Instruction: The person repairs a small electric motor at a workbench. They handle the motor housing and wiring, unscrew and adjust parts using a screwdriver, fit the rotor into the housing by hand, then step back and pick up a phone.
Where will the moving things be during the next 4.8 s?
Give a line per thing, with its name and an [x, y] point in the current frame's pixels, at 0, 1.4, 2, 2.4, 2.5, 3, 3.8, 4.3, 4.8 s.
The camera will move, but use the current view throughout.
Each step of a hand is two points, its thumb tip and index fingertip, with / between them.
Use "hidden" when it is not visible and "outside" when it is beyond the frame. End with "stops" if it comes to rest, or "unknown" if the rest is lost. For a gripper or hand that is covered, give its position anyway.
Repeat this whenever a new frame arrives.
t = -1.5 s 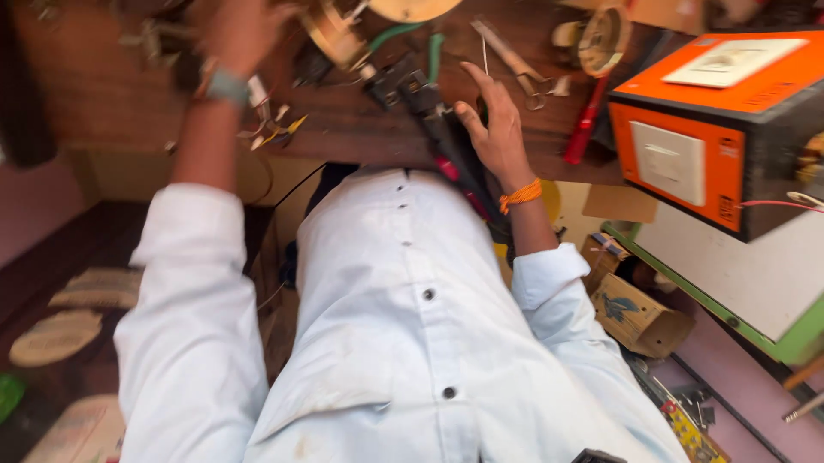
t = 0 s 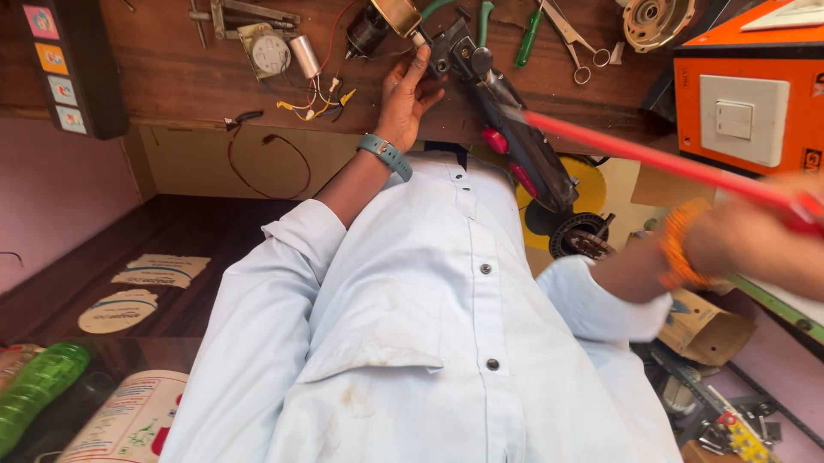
long red screwdriver: [734, 184] [549, 47] [549, 36] [502, 15] [455, 54] [524, 14] [427, 51] [450, 53] [506, 58]
black fan stand with pink knobs: [509, 122] [500, 128] [509, 112] [512, 110] [513, 114] [514, 115] [512, 118] [515, 117] [523, 136]
left hand: [425, 54]/[427, 51] [434, 36]/[436, 52] [446, 24]/[453, 39] [443, 20]/[451, 34] [442, 20]/[449, 33] [442, 25]/[448, 38] [438, 25]/[442, 35] [440, 31]/[441, 42] [441, 29]/[441, 47]
right hand: outside [698, 68]/[644, 57] [705, 22]/[681, 50] outside/[616, 12] outside/[595, 32] outside [571, 66]/[544, 65] outside/[532, 7] outside

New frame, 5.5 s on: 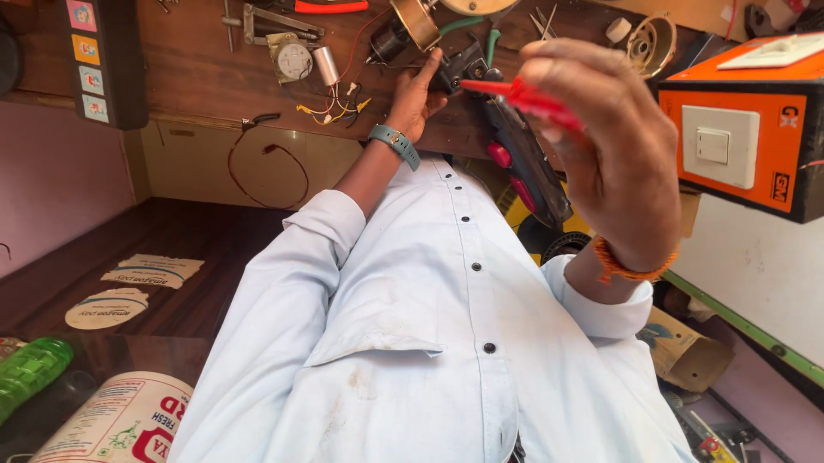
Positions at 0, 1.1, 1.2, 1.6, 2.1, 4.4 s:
long red screwdriver: [528, 98] [649, 82] [649, 76] [660, 69] stops
gold motor housing with rotor: [406, 28] [412, 13] [407, 18] [413, 23] outside [267, 13]
black fan stand with pink knobs: [515, 141] [515, 143] [515, 143] [518, 147] [528, 154] [505, 160]
left hand: [438, 48]/[446, 63] [424, 57]/outside [426, 64]/outside [426, 45]/outside outside outside
right hand: [535, 119]/[543, 83] [666, 97]/[661, 87] [655, 107]/[667, 103] [457, 128]/[488, 51] [487, 136]/[512, 78] [458, 168]/[453, 108]

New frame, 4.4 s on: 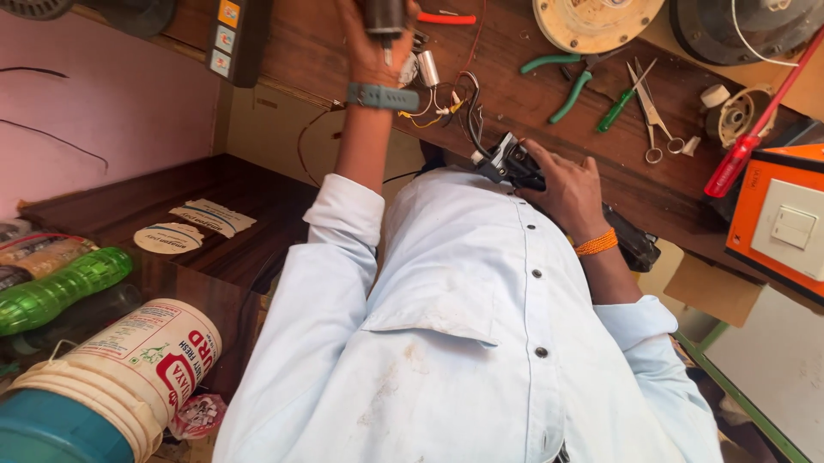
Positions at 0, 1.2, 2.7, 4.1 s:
gold motor housing with rotor: [385, 15] [473, 73] [573, 59] [640, 145]
black fan stand with pink knobs: [566, 199] [581, 178] [738, 242] [738, 242]
left hand: outside [437, 31]/[469, 33] [567, 125]/[537, 11] [640, 225]/[644, 76]
right hand: [517, 196]/[528, 138] [532, 154]/[541, 96] [619, 60]/[601, 45] [671, 182]/[698, 97]

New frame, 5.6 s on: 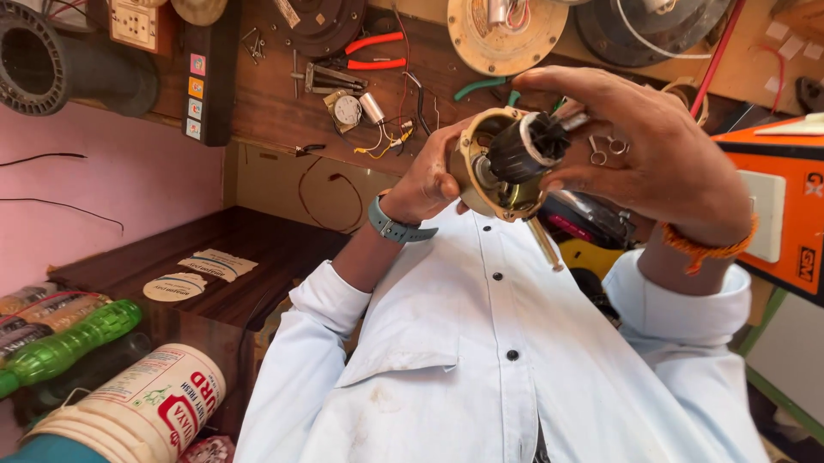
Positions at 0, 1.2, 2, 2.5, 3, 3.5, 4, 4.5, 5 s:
gold motor housing with rotor: [509, 159] [486, 150] [477, 158] [469, 144] [465, 141] [446, 133] [474, 117] [490, 118] [508, 127]
left hand: [451, 191]/[508, 128] [443, 187]/[465, 78] [457, 217]/[477, 92] [444, 196]/[463, 85] [446, 185]/[459, 90] [420, 178]/[441, 81] [504, 172]/[435, 77] [515, 180]/[432, 70] [529, 181]/[441, 74]
right hand: [546, 188]/[532, 86] [534, 188]/[572, 128] [501, 197]/[534, 119] [517, 182]/[530, 125] [487, 186]/[502, 94] [471, 173]/[484, 110] [507, 141]/[514, 64] [512, 122]/[518, 72] [526, 141]/[532, 76]

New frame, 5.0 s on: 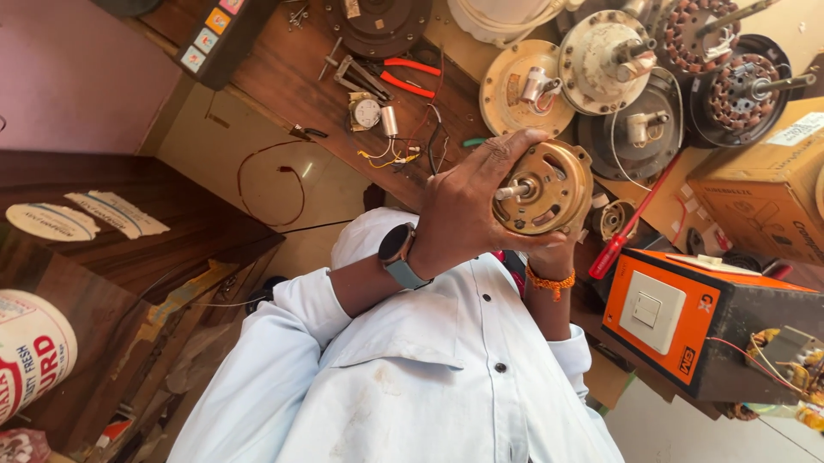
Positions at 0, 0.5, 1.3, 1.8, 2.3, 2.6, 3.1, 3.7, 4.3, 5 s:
gold motor housing with rotor: [545, 189] [544, 202] [546, 194] [542, 185] [540, 187] [534, 187] [482, 148] [503, 156] [505, 164] [486, 157]
left hand: [562, 237]/[534, 129] [558, 253]/[543, 145] [562, 246]/[548, 137] [560, 233]/[543, 127] [559, 236]/[541, 128] [554, 235]/[532, 127] [446, 125]/[474, 126] [482, 161]/[489, 113] [490, 172]/[493, 121] [461, 147]/[477, 149]
right hand: [543, 205]/[556, 158] [562, 192]/[537, 164] [562, 185]/[543, 155] [563, 189]/[552, 156] [549, 204]/[574, 166] [552, 210]/[547, 164] [493, 208]/[528, 158] [507, 200]/[543, 157] [554, 188]/[524, 153] [524, 199]/[543, 191]

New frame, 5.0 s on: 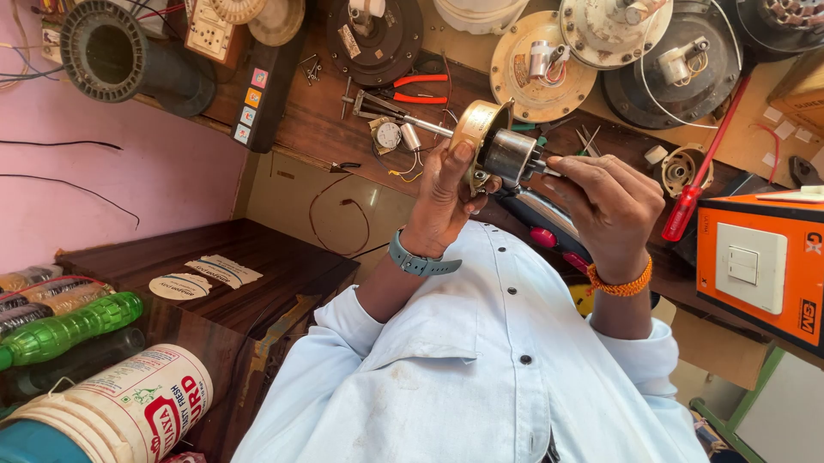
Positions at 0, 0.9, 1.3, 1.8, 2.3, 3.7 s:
gold motor housing with rotor: [492, 145] [478, 145] [487, 148] [490, 148] [495, 152] [511, 126]
left hand: [459, 144]/[485, 140] [449, 143]/[474, 140] [456, 150]/[477, 139] [467, 152]/[479, 110] [503, 193]/[482, 108] [524, 156]/[503, 87]
right hand: [541, 176]/[559, 163] [504, 184]/[519, 137] [521, 170]/[529, 126] [497, 195]/[520, 125] [508, 198]/[529, 133] [527, 171]/[541, 127]

